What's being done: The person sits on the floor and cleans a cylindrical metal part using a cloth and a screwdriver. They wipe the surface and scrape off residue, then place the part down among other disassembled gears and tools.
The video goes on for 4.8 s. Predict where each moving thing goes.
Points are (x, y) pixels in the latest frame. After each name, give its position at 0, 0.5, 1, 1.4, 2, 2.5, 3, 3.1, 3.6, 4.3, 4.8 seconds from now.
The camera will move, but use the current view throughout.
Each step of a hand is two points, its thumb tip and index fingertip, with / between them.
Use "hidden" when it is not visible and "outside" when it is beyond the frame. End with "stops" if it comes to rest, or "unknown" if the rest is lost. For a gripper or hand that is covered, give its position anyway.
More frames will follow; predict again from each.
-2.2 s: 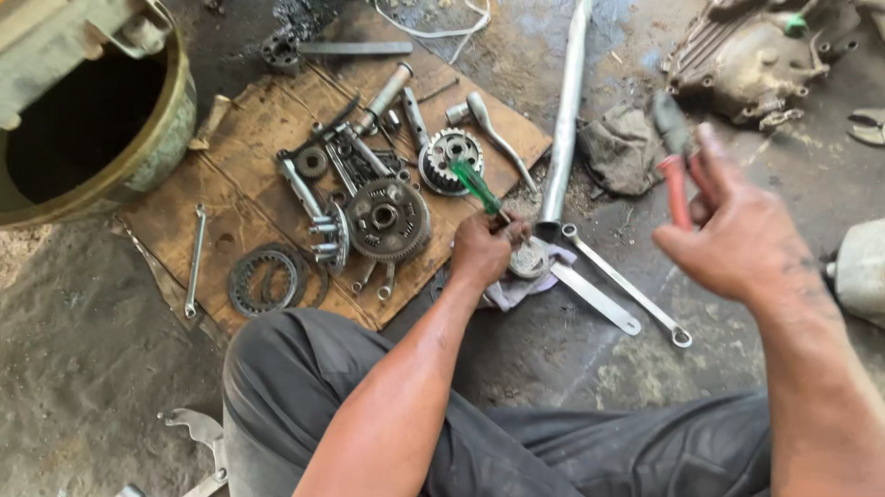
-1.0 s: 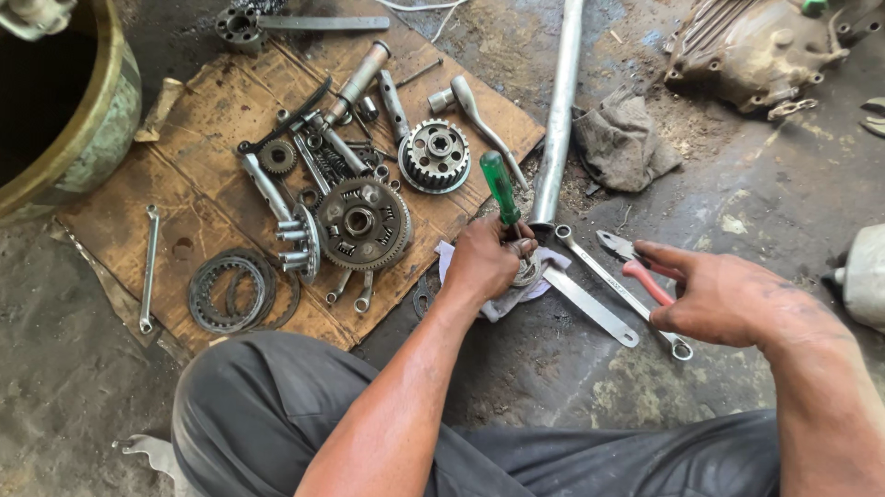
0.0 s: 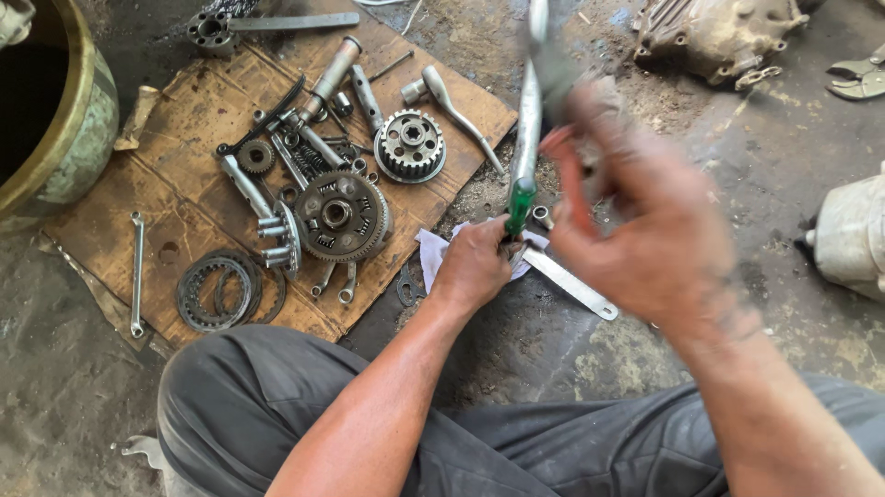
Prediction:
green-handled screwdriver: (516, 221) (503, 221) (510, 228) (495, 219) (505, 219) (493, 212) (508, 218) (509, 219) (507, 226) (503, 210) (498, 205)
red-handled pliers: (567, 141) (624, 138) (539, 206) (613, 142) (563, 208) (626, 146) (619, 132) (609, 139) (559, 193) (583, 140) (620, 133)
left hand: (506, 244)/(516, 241) (505, 242)/(510, 239) (506, 251)/(514, 246) (510, 240)/(511, 236) (517, 242)/(517, 236) (511, 235)/(510, 229) (519, 241)/(518, 241) (519, 241)/(519, 240) (518, 242)/(514, 238) (522, 234)/(518, 228) (520, 227)/(513, 228)
right hand: (564, 231)/(569, 122) (619, 216)/(642, 90) (557, 233)/(559, 153) (615, 216)/(634, 90) (580, 248)/(577, 156) (625, 221)/(651, 100) (601, 216)/(647, 87) (594, 216)/(640, 86) (570, 235)/(575, 152) (580, 219)/(603, 100) (611, 204)/(635, 93)

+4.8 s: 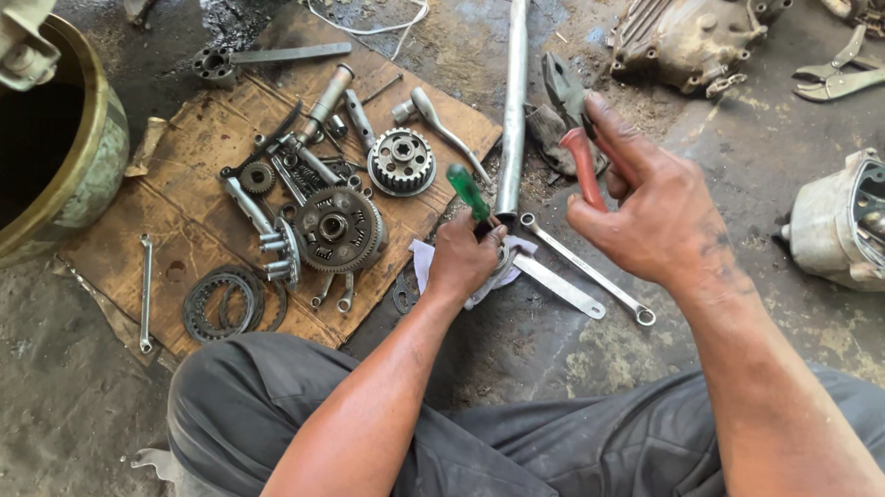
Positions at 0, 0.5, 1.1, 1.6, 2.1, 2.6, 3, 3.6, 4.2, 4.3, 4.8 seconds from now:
green-handled screwdriver: (478, 208) (482, 212) (478, 211) (479, 213) (461, 202) (478, 209) (474, 204) (486, 211) (393, 205) (400, 204) (393, 210)
red-handled pliers: (578, 133) (543, 123) (564, 140) (546, 136) (571, 122) (577, 115) (531, 176) (541, 122) (616, 193) (581, 200) (581, 200)
left hand: (500, 229)/(494, 230) (502, 230)/(495, 228) (500, 229)/(490, 231) (503, 231)/(493, 233) (497, 225)/(485, 234) (503, 228)/(490, 230) (502, 226)/(490, 225) (503, 238)/(495, 233) (443, 218)/(406, 216) (459, 232)/(410, 215) (513, 268)/(481, 217)
right hand: (575, 199)/(588, 95) (536, 199)/(542, 99) (574, 204)/(582, 101) (555, 202)/(566, 86) (583, 194)/(588, 101) (577, 181)/(598, 64) (541, 214)/(530, 145) (536, 196)/(544, 104) (599, 213)/(619, 169) (570, 232)/(589, 204) (557, 285)/(549, 257)

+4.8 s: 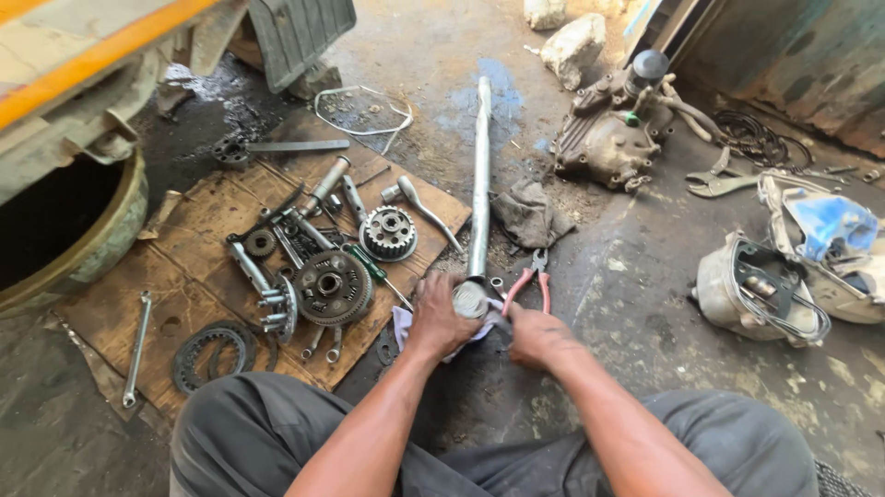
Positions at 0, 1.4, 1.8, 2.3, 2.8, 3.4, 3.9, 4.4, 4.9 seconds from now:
cylindrical metal piston: (470, 300) (473, 260) (475, 272) (476, 276) (477, 284) (477, 285) (437, 246) (416, 231) (441, 247)
pale lavender cloth: (442, 335) (442, 335) (442, 335) (442, 335) (442, 335) (442, 335) (442, 335) (457, 304) (487, 302)
small dark sandpaper piece: hidden (506, 257) (494, 264) (490, 267) (487, 270) (477, 266) hidden hidden hidden
left hand: (485, 319)/(460, 276) (444, 241)/(478, 250) (457, 252)/(481, 257) (459, 258)/(479, 265) (462, 264)/(480, 269) (469, 264)/(484, 274) (411, 231)/(436, 232) (431, 217)/(434, 231) (488, 258)/(502, 267)
right hand: (520, 338)/(513, 316) (513, 262)/(508, 258) (502, 266)/(501, 259) (495, 276)/(491, 266) (493, 277)/(484, 269) (488, 269)/(485, 258) (508, 310)/(513, 305) (481, 294)/(479, 287) (505, 242)/(502, 246)

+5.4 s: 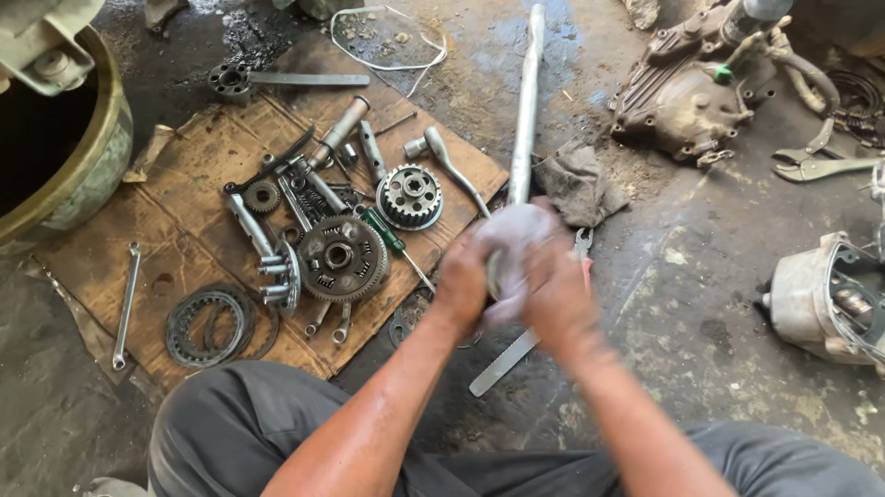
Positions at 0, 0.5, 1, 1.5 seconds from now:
cylindrical metal piston: (501, 272) (464, 241) (420, 235) (533, 300)
pale lavender cloth: (516, 248) (448, 209) (390, 190) (505, 249)
small dark sandpaper piece: hidden hidden (462, 288) (553, 273)
left hand: (489, 234)/(516, 235) (430, 199)/(466, 184) (371, 200)/(405, 174) (506, 248)/(533, 252)
right hand: (531, 249)/(534, 246) (525, 246)/(514, 225) (463, 289)/(465, 278) (557, 282)/(557, 265)

